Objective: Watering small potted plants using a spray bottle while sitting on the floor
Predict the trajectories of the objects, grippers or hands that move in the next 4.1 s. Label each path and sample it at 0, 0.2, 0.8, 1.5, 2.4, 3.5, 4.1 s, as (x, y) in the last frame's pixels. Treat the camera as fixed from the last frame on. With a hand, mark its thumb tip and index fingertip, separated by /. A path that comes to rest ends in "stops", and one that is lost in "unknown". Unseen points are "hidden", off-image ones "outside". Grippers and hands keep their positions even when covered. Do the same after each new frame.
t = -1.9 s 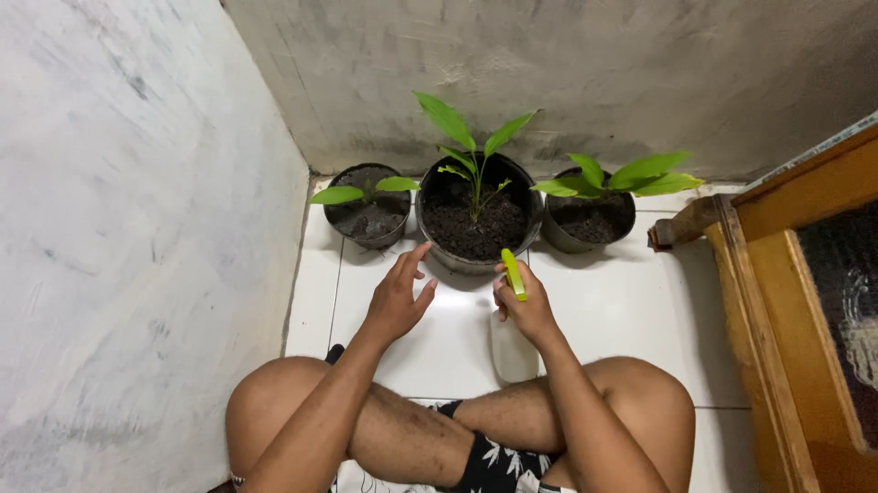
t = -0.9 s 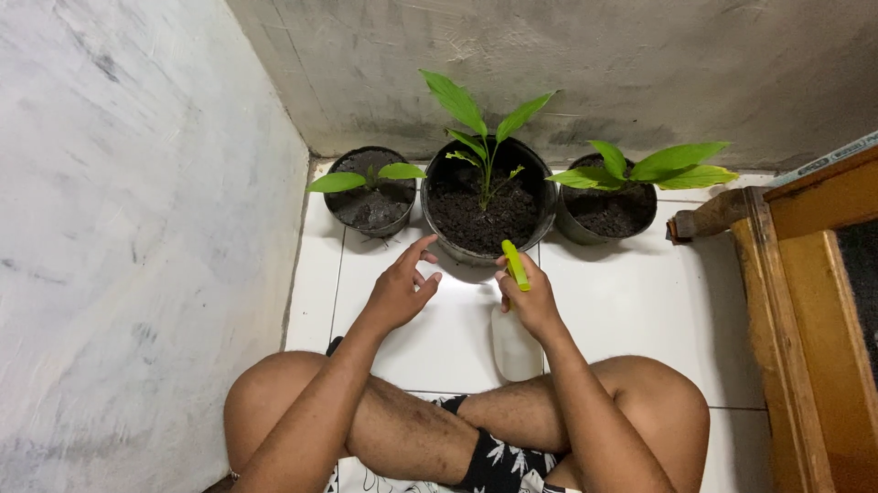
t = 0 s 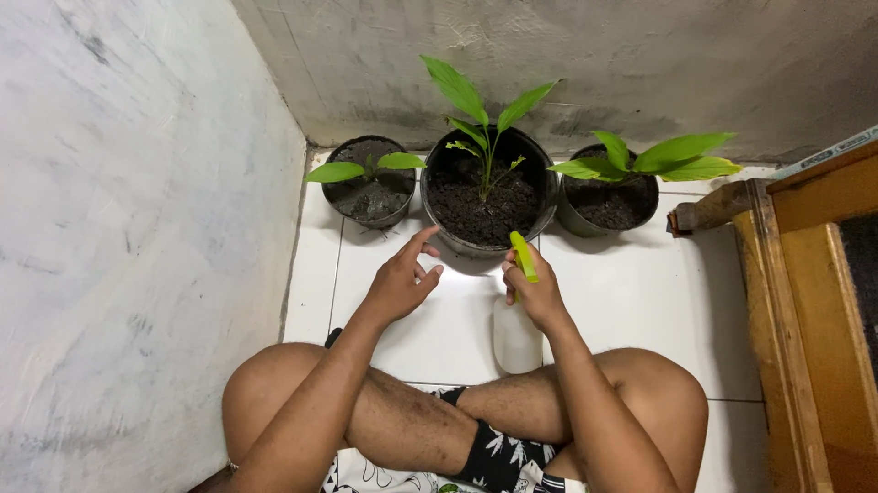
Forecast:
translucent spray bottle with yellow-green trigger: (519, 308) (514, 311) (513, 311) (571, 300) (594, 293) (588, 300) (564, 311)
left hand: (438, 272)/(436, 229) (437, 269)/(436, 227) (438, 270)/(437, 227) (446, 288)/(451, 245) (444, 274)/(444, 233) (435, 273)/(437, 233) (438, 283)/(445, 247)
right hand: (505, 266)/(505, 259) (494, 270)/(494, 260) (496, 269)/(495, 262) (574, 261)/(577, 247) (598, 258)/(600, 246) (582, 262)/(583, 248) (549, 284)/(546, 268)

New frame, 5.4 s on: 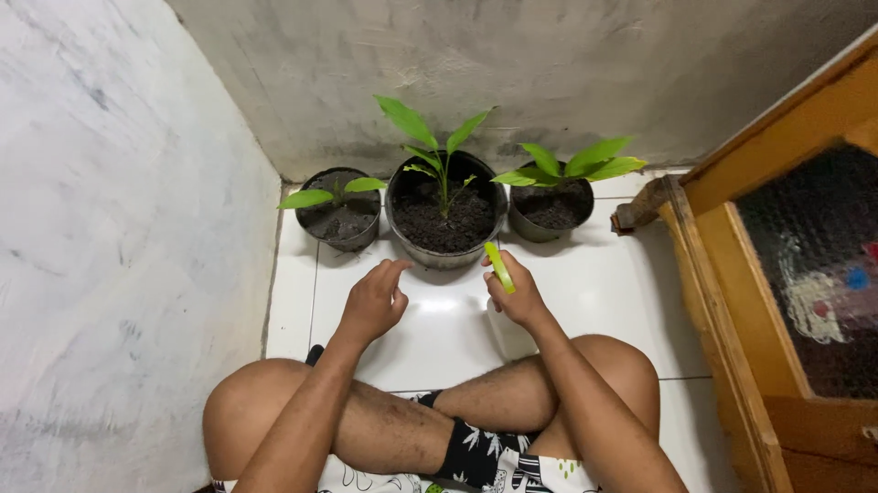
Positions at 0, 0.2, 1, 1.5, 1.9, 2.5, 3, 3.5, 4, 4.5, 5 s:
translucent spray bottle with yellow-green trigger: (508, 301) (499, 301) (494, 298) (493, 300) (497, 300) (495, 300) (496, 299) (497, 300) (508, 300) (531, 290) (529, 286)
left hand: (395, 292)/(411, 264) (393, 290)/(410, 262) (395, 280)/(410, 258) (394, 280)/(409, 260) (397, 279)/(409, 259) (395, 281)/(408, 263) (395, 282)/(403, 269) (400, 276)/(399, 271) (399, 275)/(394, 272) (401, 274)/(397, 272) (394, 269)/(392, 273)
right hand: (488, 276)/(483, 265) (479, 268)/(473, 260) (470, 267)/(467, 261) (467, 270)/(465, 265) (474, 268)/(472, 267) (472, 267)/(468, 262) (472, 265)/(470, 261) (474, 266)/(471, 267) (505, 252)/(503, 250) (545, 243)/(546, 242) (536, 239)/(537, 237)

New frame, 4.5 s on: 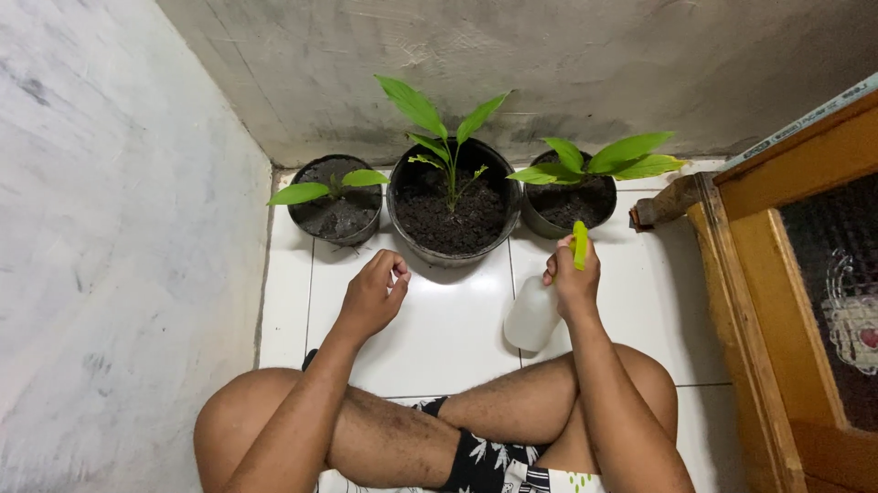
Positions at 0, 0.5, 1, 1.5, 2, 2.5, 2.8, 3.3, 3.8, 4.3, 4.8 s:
translucent spray bottle with yellow-green trigger: (545, 293) (543, 290) (536, 291) (511, 305) (510, 307) (501, 315) (482, 314) (471, 312) (466, 301) (433, 297) (482, 322)
left hand: (406, 277)/(401, 275) (398, 272)/(396, 277) (398, 281)/(402, 273) (401, 277)/(407, 267) (399, 282)/(406, 265) (401, 297)/(413, 275) (403, 328)/(419, 301) (338, 335)/(347, 312) (381, 323)/(388, 298) (350, 275)/(355, 256) (395, 283)/(398, 263)
right hand: (562, 243)/(563, 242) (552, 239)/(554, 237) (530, 247)/(531, 244) (486, 264)/(484, 270) (487, 265)/(485, 269) (491, 284)/(487, 272) (480, 293)/(486, 278) (463, 283)/(474, 261) (460, 274)/(465, 256) (440, 253)/(443, 242) (470, 275)/(467, 266)

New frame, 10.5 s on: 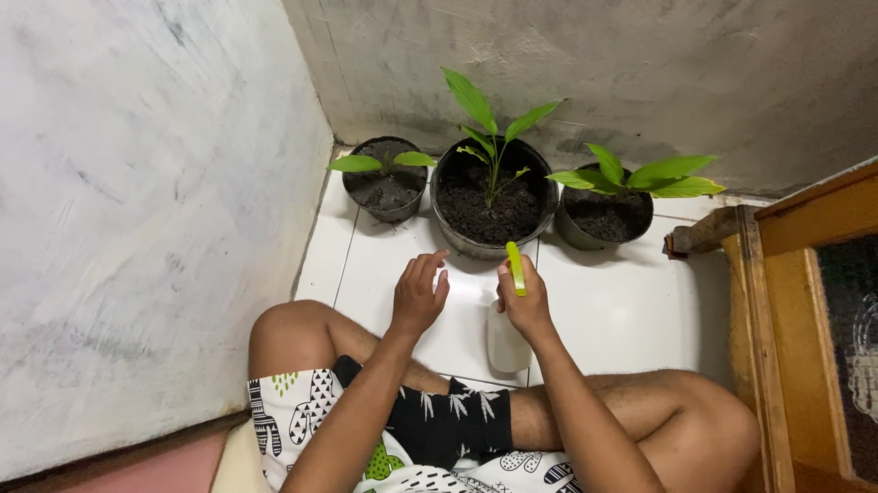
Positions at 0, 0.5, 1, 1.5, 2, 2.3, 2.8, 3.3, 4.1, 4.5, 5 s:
translucent spray bottle with yellow-green trigger: (509, 312) (506, 315) (508, 307) (509, 312) (512, 323) (514, 328) (579, 313) stops
left hand: (442, 273)/(447, 255) (440, 271)/(445, 253) (442, 272)/(446, 253) (443, 272)/(448, 253) (445, 276)/(451, 257) (450, 291)/(457, 271) (447, 280)/(454, 263) (477, 282)/(486, 263) (483, 281)/(491, 259) (481, 280)/(490, 261) (474, 279)/(490, 268)
right hand: (502, 267)/(498, 269) (494, 275)/(496, 266) (500, 259)/(495, 261) (504, 266)/(502, 263) (516, 288)/(516, 278) (522, 293)/(527, 284) (600, 285)/(609, 257) (586, 263)/(594, 250) (590, 274)/(591, 264) (587, 268)/(589, 255) (587, 266)/(590, 257)

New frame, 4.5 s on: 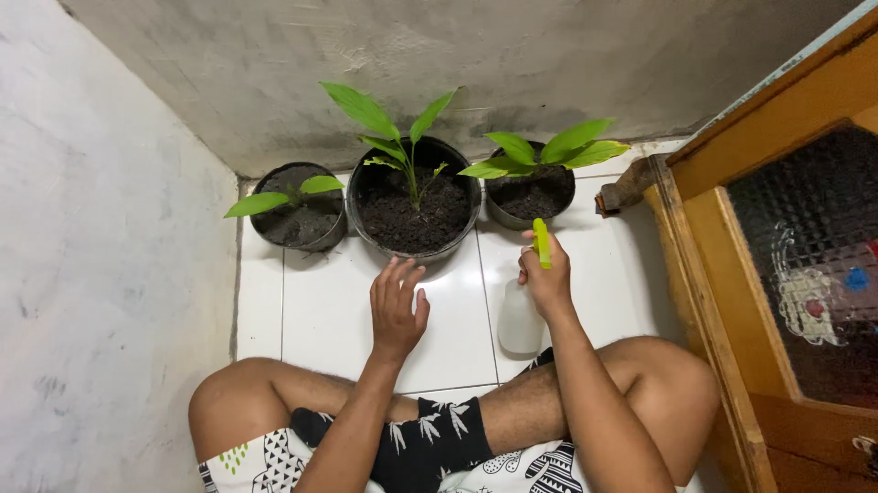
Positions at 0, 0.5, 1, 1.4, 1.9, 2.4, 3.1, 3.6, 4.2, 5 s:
translucent spray bottle with yellow-green trigger: (525, 293) (524, 294) (513, 299) (501, 307) (515, 291) (524, 292) (513, 298) (464, 295) (451, 304) (319, 308)
left hand: (420, 290)/(424, 270) (414, 291)/(426, 276) (405, 288)/(398, 313) (397, 290)/(395, 315) (402, 304)/(402, 323) (408, 290)/(413, 278) (408, 293)/(415, 276) (423, 321)/(415, 281) (473, 300)/(467, 263) (319, 272)/(314, 252)
right hand: (524, 250)/(524, 236) (523, 249)/(525, 238) (497, 263)/(495, 246) (471, 286)/(473, 262) (524, 246)/(524, 238) (532, 246)/(531, 240) (507, 258)/(513, 243) (444, 306)/(473, 253) (499, 280)/(495, 259) (465, 298)/(459, 273)

